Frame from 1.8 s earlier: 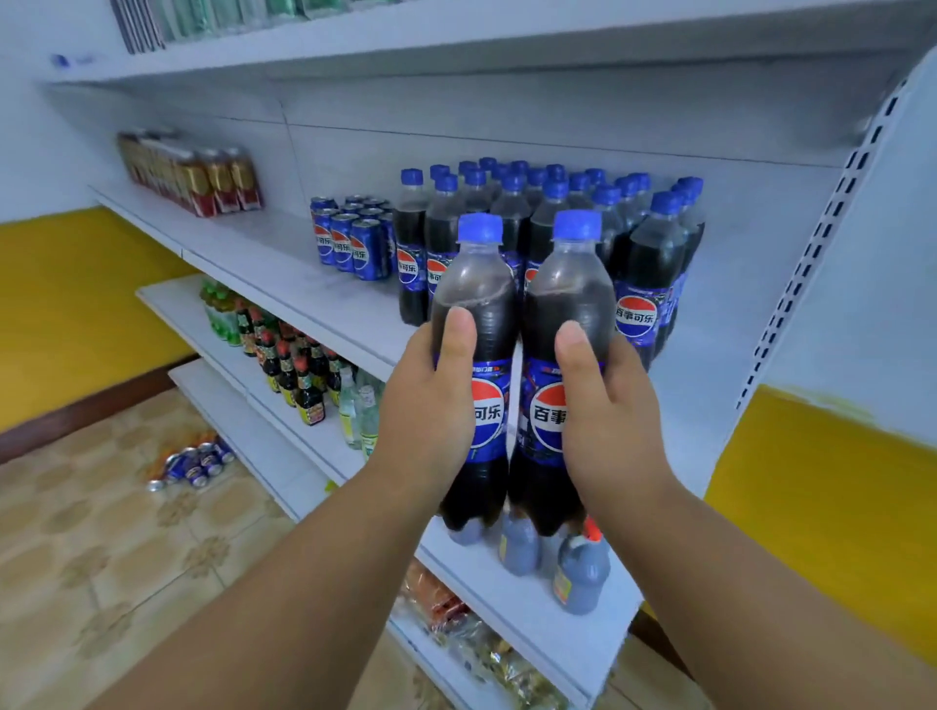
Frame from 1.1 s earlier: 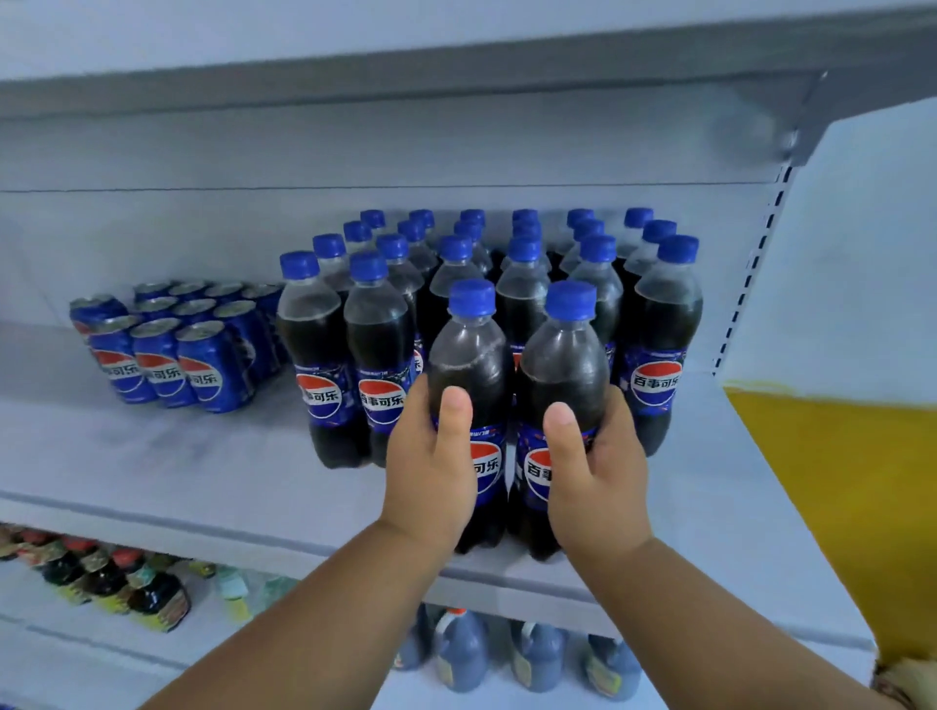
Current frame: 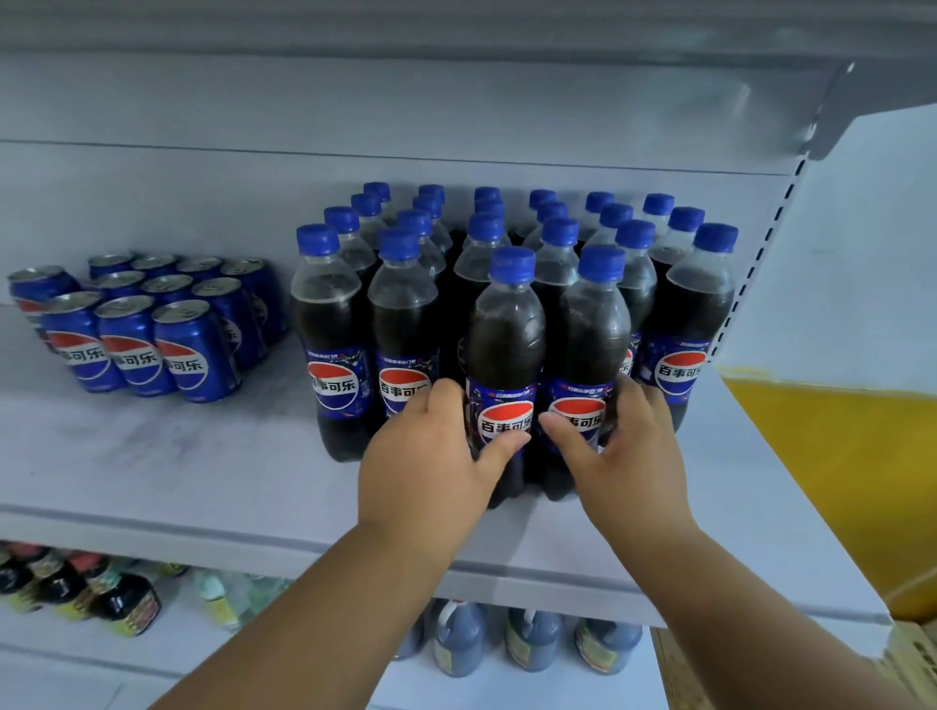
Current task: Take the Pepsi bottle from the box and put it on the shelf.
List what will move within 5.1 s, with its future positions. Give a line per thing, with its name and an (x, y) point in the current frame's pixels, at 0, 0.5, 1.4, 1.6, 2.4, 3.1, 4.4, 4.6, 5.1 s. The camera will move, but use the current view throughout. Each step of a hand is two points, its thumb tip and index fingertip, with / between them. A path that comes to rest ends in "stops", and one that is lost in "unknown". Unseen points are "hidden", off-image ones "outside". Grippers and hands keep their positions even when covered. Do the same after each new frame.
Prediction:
Pepsi bottle with blue cap: (504, 381) (481, 363) (478, 352) (477, 352) (559, 409) hidden hidden hidden hidden
Pepsi bottle with blue cap: (586, 376) (558, 364) (552, 360) (553, 360) (641, 411) hidden hidden hidden hidden
left hand: (527, 430)/(467, 416) (490, 399)/(445, 394) (494, 394)/(450, 391) (488, 394)/(450, 397) (923, 518)/(841, 478) unknown
right hand: (544, 417)/(585, 377) (523, 409)/(569, 377) (524, 404)/(571, 372) (524, 404)/(571, 375) (912, 500)/outside unknown

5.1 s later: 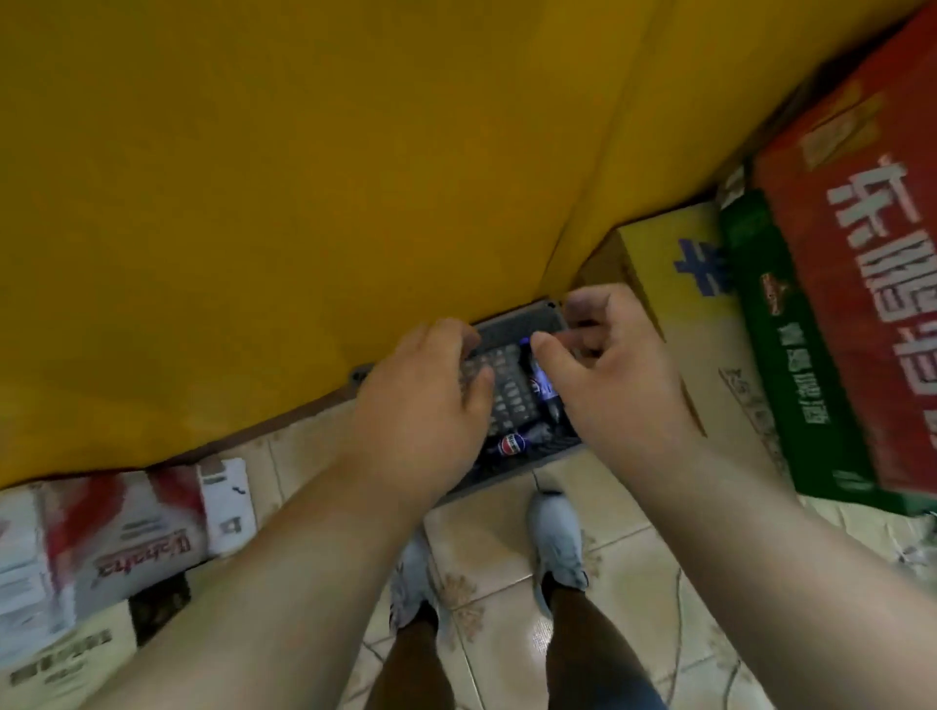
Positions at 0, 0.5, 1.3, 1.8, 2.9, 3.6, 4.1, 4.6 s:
Pepsi bottle with blue cap: (514, 442) (514, 442) (476, 405) (466, 411) (322, 258) hidden hidden hidden
Pepsi bottle with blue cap: (542, 382) (542, 382) (542, 382) (521, 382) (562, 227) hidden hidden hidden
left hand: (493, 360)/(479, 334) (479, 421)/(483, 418) (476, 392)/(482, 409) (481, 399)/(475, 410) (422, 148)/(506, 236) unknown
right hand: (535, 330)/(561, 298) (516, 431)/(518, 421) (474, 421)/(476, 416) (516, 402)/(532, 379) (623, 154)/(455, 246) unknown

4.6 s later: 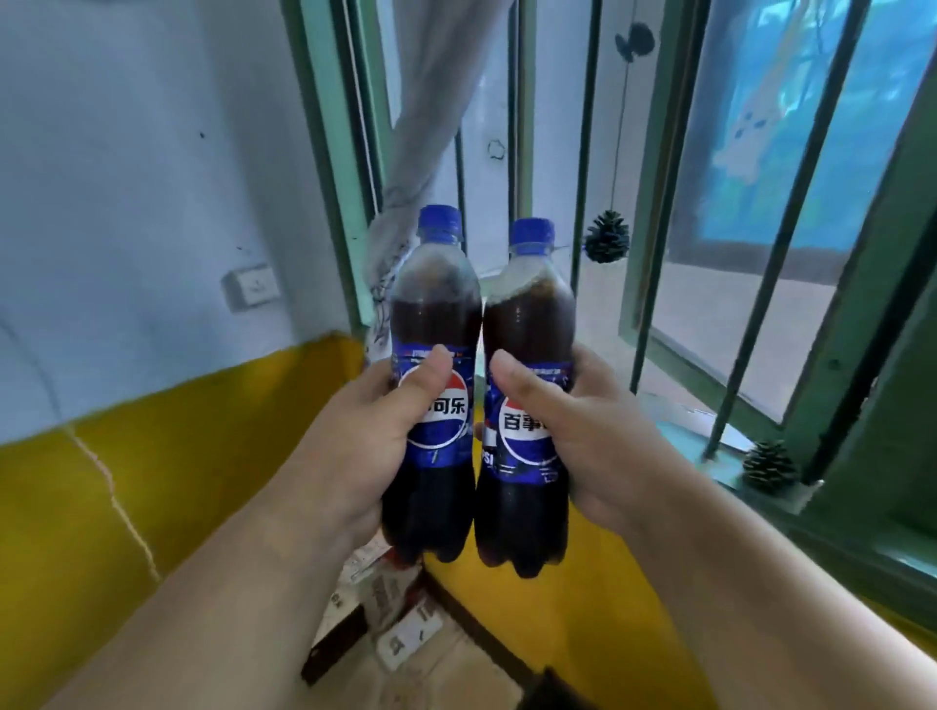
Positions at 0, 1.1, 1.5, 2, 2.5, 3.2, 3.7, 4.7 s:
Pepsi bottle with blue cap: (526, 400) hidden hidden hidden hidden hidden hidden outside

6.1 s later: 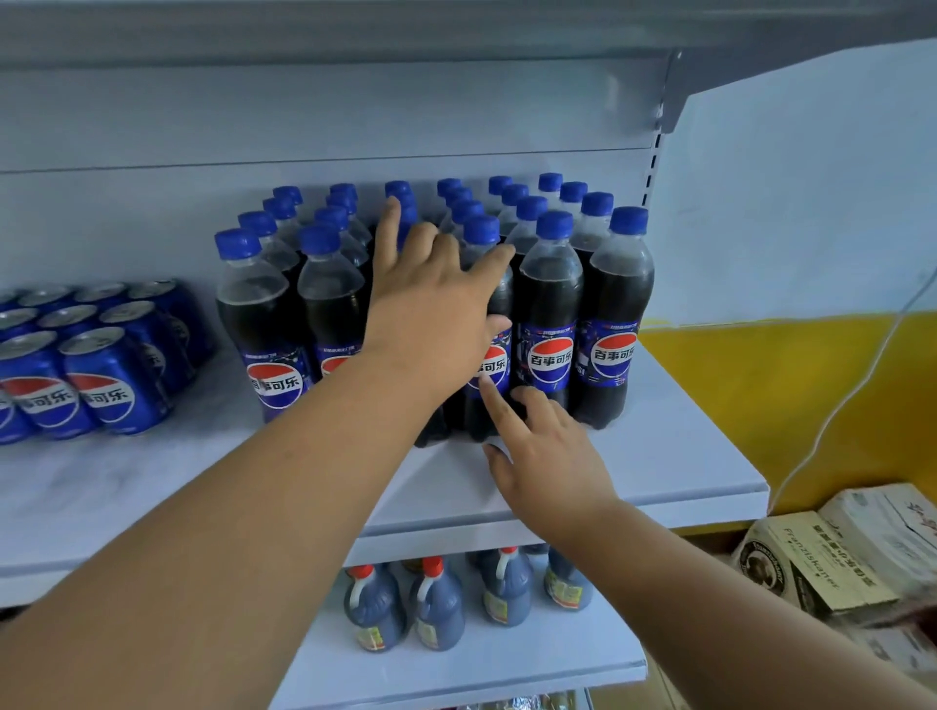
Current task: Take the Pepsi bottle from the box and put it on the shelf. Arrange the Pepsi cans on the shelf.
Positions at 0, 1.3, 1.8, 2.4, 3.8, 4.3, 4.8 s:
left hand: (501, 313)/(495, 235) outside outside outside outside outside outside
right hand: (493, 450)/(495, 376) outside outside outside outside outside outside

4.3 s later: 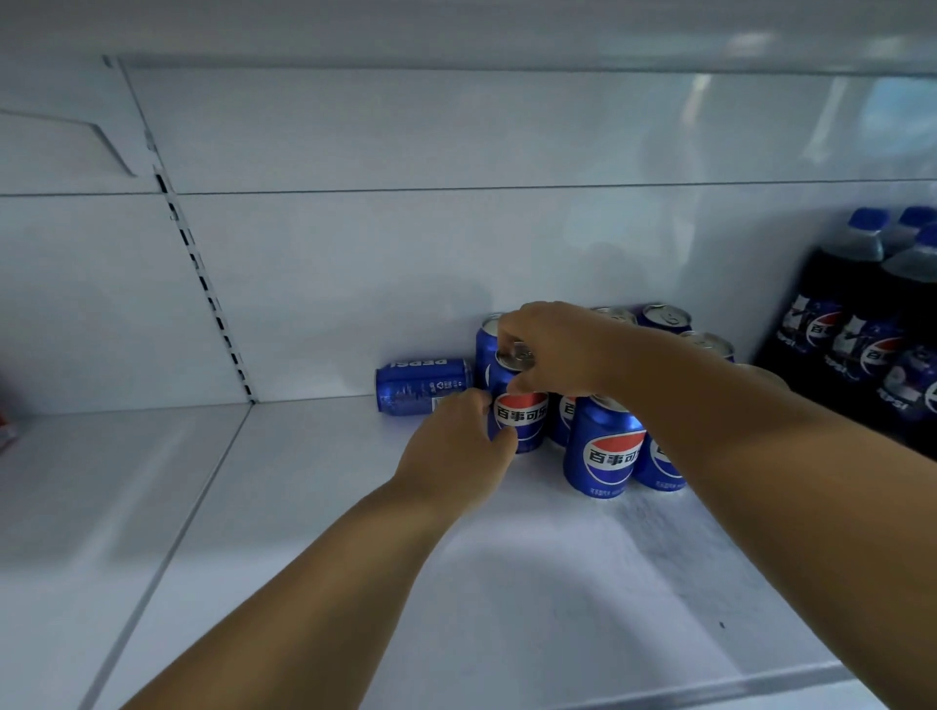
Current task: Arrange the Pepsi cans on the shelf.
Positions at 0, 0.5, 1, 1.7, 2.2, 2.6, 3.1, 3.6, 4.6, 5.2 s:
blue Pepsi can: (423, 385) (423, 386) (406, 396) (424, 445) (425, 445) (501, 438) (544, 448) (634, 436) (544, 440) (539, 442)
left hand: (507, 417)/(500, 404) (418, 412)/(400, 358) (411, 398)/(368, 346) (446, 452)/(375, 385) (467, 462)/(417, 415) (520, 458)/(478, 401) (557, 458)/(529, 411) (648, 423)/(584, 353) (604, 445)/(510, 382) (594, 445)/(521, 393)
right hand: (510, 386)/(508, 354) (478, 384)/(480, 345) (440, 383)/(434, 360) (400, 387)/(412, 344) (384, 418)/(433, 376) (470, 410)/(467, 366) (524, 427)/(540, 403) (640, 373)/(621, 319) (704, 436)/(740, 379) (689, 432)/(735, 373)

